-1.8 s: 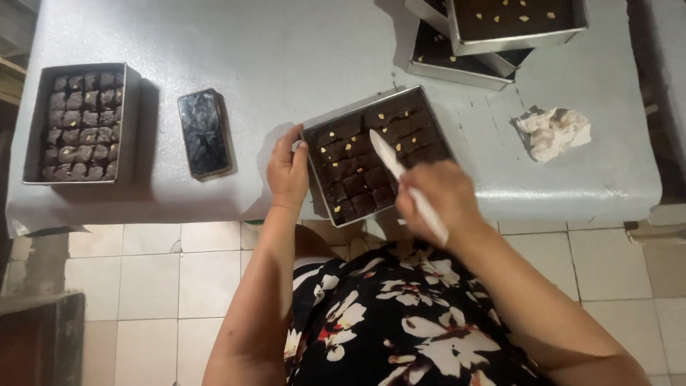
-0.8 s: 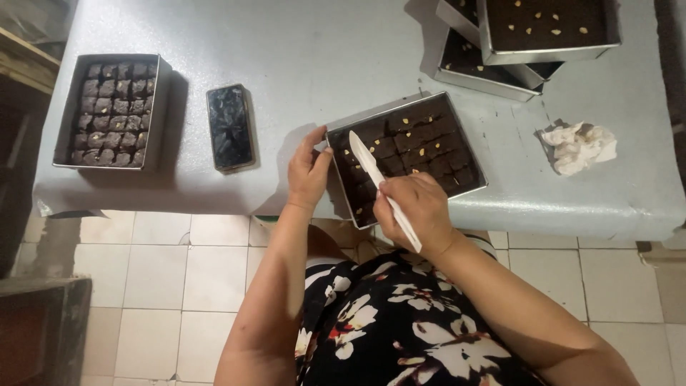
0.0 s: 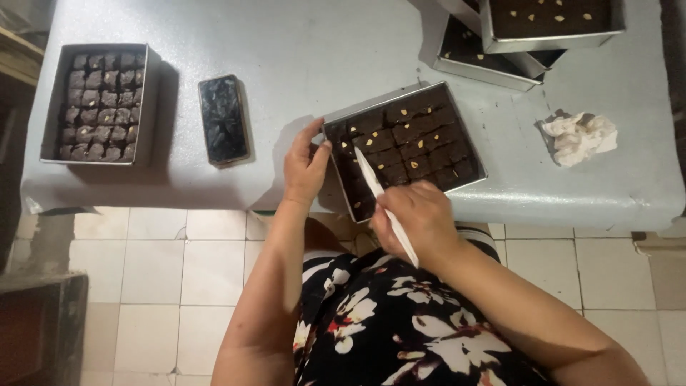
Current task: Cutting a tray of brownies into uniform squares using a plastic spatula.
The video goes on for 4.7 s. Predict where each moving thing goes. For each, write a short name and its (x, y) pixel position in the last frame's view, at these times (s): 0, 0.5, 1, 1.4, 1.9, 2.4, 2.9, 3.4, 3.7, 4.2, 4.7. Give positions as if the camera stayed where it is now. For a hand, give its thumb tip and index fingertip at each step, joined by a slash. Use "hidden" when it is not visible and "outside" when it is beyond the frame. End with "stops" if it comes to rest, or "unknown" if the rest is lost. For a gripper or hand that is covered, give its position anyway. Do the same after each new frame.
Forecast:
white plastic spatula: (386, 206) (413, 184) (390, 176) (400, 194) (445, 176) (439, 159) (451, 170) (467, 208) (487, 164) (463, 148) (482, 188)
right hand: (377, 210)/(382, 209) (407, 190)/(409, 188) (384, 183)/(387, 184) (394, 199)/(399, 201) (439, 184)/(442, 185) (430, 163)/(435, 164) (442, 173)/(449, 177) (459, 212)/(463, 219) (477, 167)/(482, 165) (452, 153)/(459, 149) (470, 189)/(476, 196)

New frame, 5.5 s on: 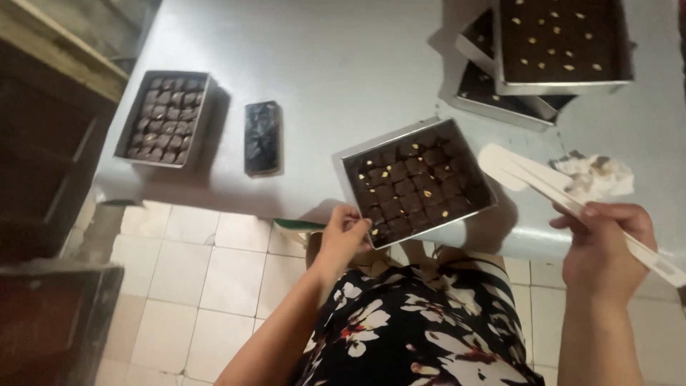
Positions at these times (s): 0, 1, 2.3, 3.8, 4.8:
white plastic spatula: (579, 209) (496, 224) (461, 171) (627, 230) (428, 173)
metal tray of nut-topped brownies: (417, 183) (388, 200) (147, 104) stops
metal tray of nut-topped brownies: (562, 30) (562, 30) (562, 30) (562, 30) (418, 177)
left hand: (366, 221)/(361, 217) (324, 212)/(320, 218) (130, 111)/(128, 118) (349, 244)/(342, 217) (358, 156)/(342, 131)
right hand: (584, 213)/(593, 217) (461, 206)/(457, 203) (424, 159)/(421, 160) (613, 198)/(599, 193) (428, 191)/(426, 178)

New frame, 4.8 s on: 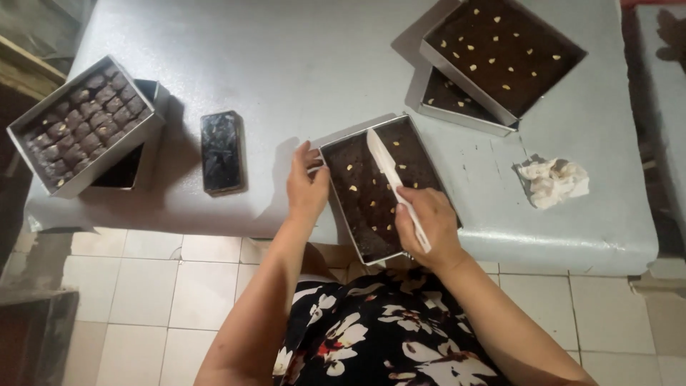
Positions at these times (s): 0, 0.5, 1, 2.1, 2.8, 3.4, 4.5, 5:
white plastic spatula: (398, 189) (392, 191) (388, 190) (381, 192) (370, 208) (426, 183) (494, 204) (462, 219)
left hand: (325, 170)/(307, 144) (322, 153)/(307, 132) (321, 153)/(313, 136) (322, 157)/(322, 142) (326, 158)/(324, 142) (322, 153)/(318, 138) (330, 230)/(307, 200) (330, 219)/(323, 197)
right hand: (398, 207)/(396, 194) (390, 213)/(385, 198) (388, 210)/(383, 197) (382, 208)/(377, 199) (367, 222)/(362, 210) (425, 196)/(421, 187) (502, 216)/(500, 202) (465, 230)/(464, 218)

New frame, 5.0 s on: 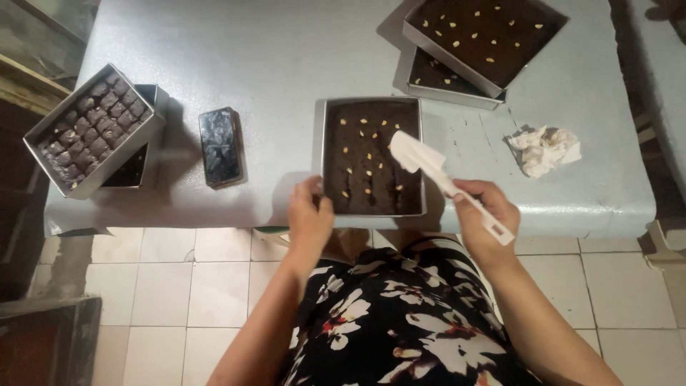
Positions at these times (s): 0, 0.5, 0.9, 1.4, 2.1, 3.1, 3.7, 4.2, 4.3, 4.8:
white plastic spatula: (450, 187) (389, 151) (377, 156) (377, 160) (392, 193) (359, 163) (362, 186) (376, 209) (377, 217) (408, 149)
left hand: (327, 201)/(319, 181) (314, 157)/(313, 151) (320, 159)/(319, 154) (323, 162)/(321, 157) (325, 164)/(323, 157) (324, 163)/(318, 154) stops
right hand: (454, 197)/(453, 186) (389, 164)/(385, 156) (377, 173)/(374, 165) (376, 173)/(375, 168) (391, 208)/(388, 205) (358, 173)/(355, 169) (364, 199)/(361, 195) (373, 219)/(372, 216) (378, 230)/(377, 228) (406, 162)/(406, 155)

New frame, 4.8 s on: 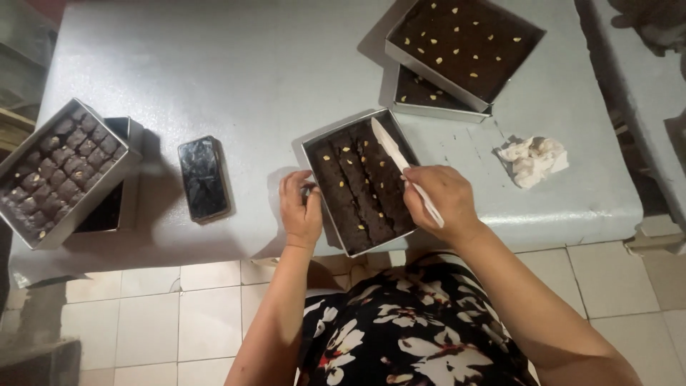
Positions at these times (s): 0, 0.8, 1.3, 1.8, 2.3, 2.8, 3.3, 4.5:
white plastic spatula: (406, 172) (419, 204) (445, 207) (428, 209) (400, 208) (396, 203) (404, 213) (357, 221)
metal tray of nut-topped brownies: (369, 181) (372, 182) (372, 181) (389, 192) stops
left hand: (316, 189)/(309, 174) (317, 188)/(314, 177) (309, 155)/(307, 133) (327, 242)/(325, 231) (291, 176)/(297, 170) (304, 175)/(306, 168) (309, 180)/(309, 164) (311, 182)/(310, 166)
right hand: (405, 185)/(405, 177) (415, 219)/(414, 215) (447, 225)/(447, 219) (427, 222)/(426, 217) (399, 226)/(398, 222) (394, 218)/(394, 216) (401, 222)/(399, 219) (353, 231)/(353, 229)

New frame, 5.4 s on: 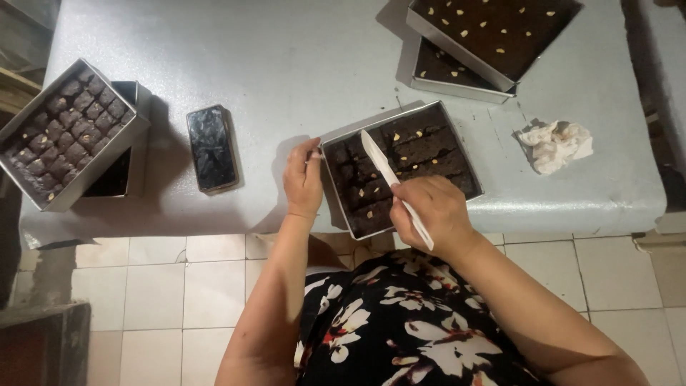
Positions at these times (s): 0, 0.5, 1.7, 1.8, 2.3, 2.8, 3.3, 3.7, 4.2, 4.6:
white plastic spatula: (397, 189) (394, 189) (448, 195) (439, 199) (459, 171) (465, 184) (499, 170) (472, 184) (410, 173) (402, 169)
metal tray of nut-topped brownies: (400, 168) (400, 168) (402, 169) (402, 170) (401, 171) (401, 172) (394, 167) (391, 160) stops
left hand: (316, 155)/(318, 141) (318, 155)/(320, 144) (321, 157)/(323, 144) (322, 157)/(322, 142) (322, 157)/(323, 143) (323, 162)/(322, 139) (363, 242)/(340, 208) (328, 187)/(306, 155) (303, 152)/(303, 146) (319, 155)/(316, 158)
right hand: (394, 200)/(393, 196) (390, 203)/(389, 200) (440, 204)/(441, 203) (437, 213)/(437, 214) (451, 184)/(455, 184) (461, 196)/(462, 195) (508, 174)/(510, 168) (474, 191)/(475, 182) (406, 184)/(406, 181) (396, 179)/(397, 175)

